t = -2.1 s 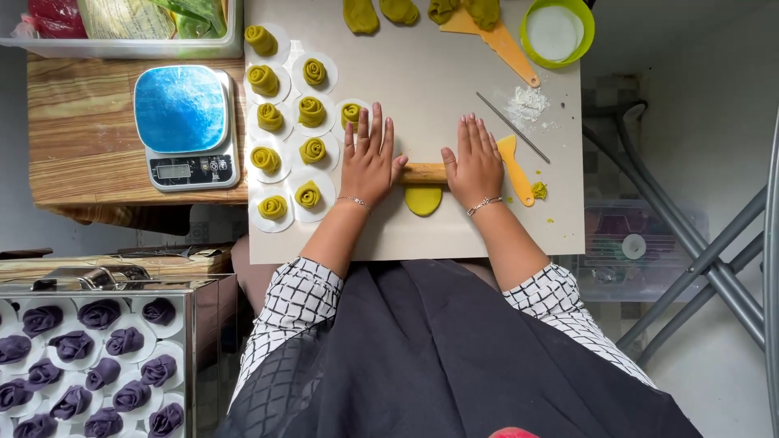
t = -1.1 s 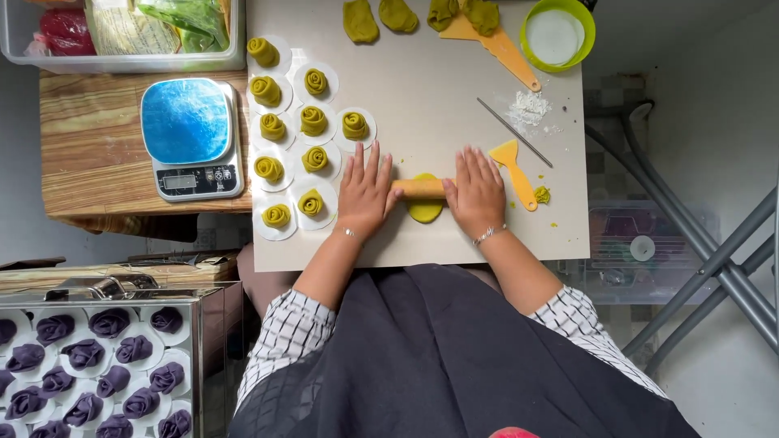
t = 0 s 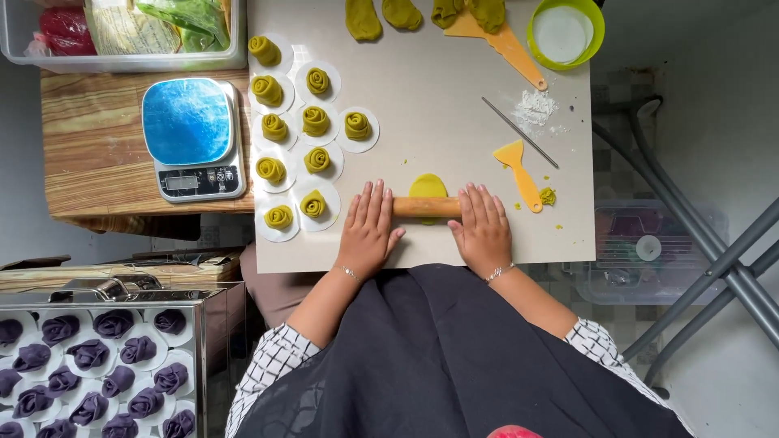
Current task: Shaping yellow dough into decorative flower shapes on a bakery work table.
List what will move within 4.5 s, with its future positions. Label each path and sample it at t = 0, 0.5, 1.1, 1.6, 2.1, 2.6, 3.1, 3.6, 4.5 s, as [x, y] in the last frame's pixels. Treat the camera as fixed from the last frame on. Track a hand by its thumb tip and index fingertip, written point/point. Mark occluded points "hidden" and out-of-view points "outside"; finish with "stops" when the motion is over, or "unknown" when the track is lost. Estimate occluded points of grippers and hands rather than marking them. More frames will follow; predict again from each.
wooden rolling pin: [426, 208] [423, 187] [424, 177] [423, 206] [422, 184] [414, 195] [417, 196] [421, 196] [430, 184]
left hand: [406, 230]/[389, 192] [403, 188]/[385, 155] [404, 170]/[382, 136] [402, 234]/[384, 196] [404, 196]/[387, 163] [398, 216]/[394, 184] [398, 218]/[394, 186] [399, 217]/[395, 186] [405, 164]/[394, 132]
right hand: [448, 223]/[460, 192] [444, 185]/[457, 158] [447, 161]/[458, 136] [445, 232]/[455, 197] [446, 186]/[455, 155] [416, 183]/[414, 159] [440, 175]/[434, 166] [509, 173]/[509, 168] [460, 164]/[470, 134]

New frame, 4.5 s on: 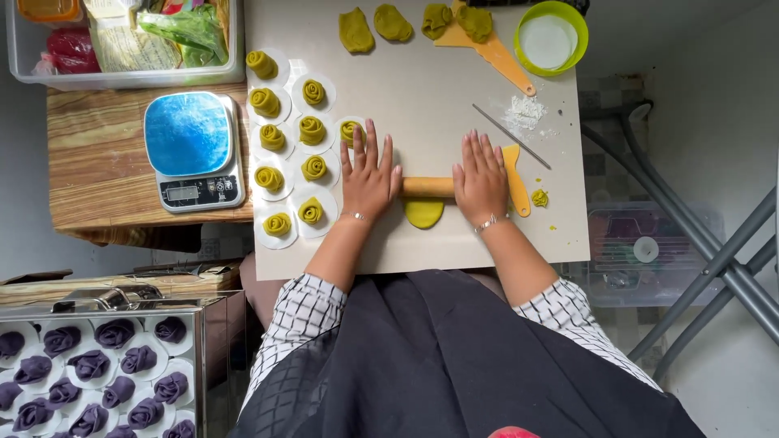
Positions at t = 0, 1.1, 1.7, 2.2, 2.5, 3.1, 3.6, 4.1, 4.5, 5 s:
wooden rolling pin: [426, 187] [423, 195] [425, 192] [423, 217] [425, 193] [424, 214] [422, 208] [423, 186] [423, 215] [421, 182]
left hand: [400, 168]/[389, 137] [401, 194]/[386, 166] [403, 178]/[403, 151] [402, 231]/[390, 197] [402, 172]/[389, 140] [403, 226]/[390, 191] [401, 212]/[388, 179] [402, 168]/[382, 135] [401, 230]/[386, 196] [398, 159]/[381, 128]
right hand: [455, 167]/[463, 138] [448, 188]/[457, 159] [447, 168]/[455, 142] [448, 228]/[454, 196] [452, 170]/[462, 142] [447, 226]/[455, 192] [449, 208]/[457, 178] [452, 161]/[462, 134] [449, 224]/[458, 194] [446, 154]/[461, 125]

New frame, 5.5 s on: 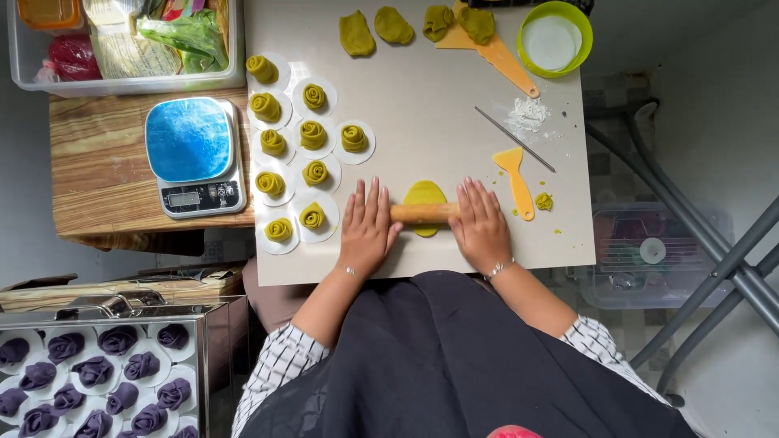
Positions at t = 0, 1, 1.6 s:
wooden rolling pin: [422, 213] [422, 183] [422, 200]
left hand: [403, 225]/[386, 190] [400, 162]/[376, 130] [394, 200]/[379, 169]
right hand: [449, 219]/[458, 188] [448, 155]/[462, 131] [451, 198]/[460, 167]

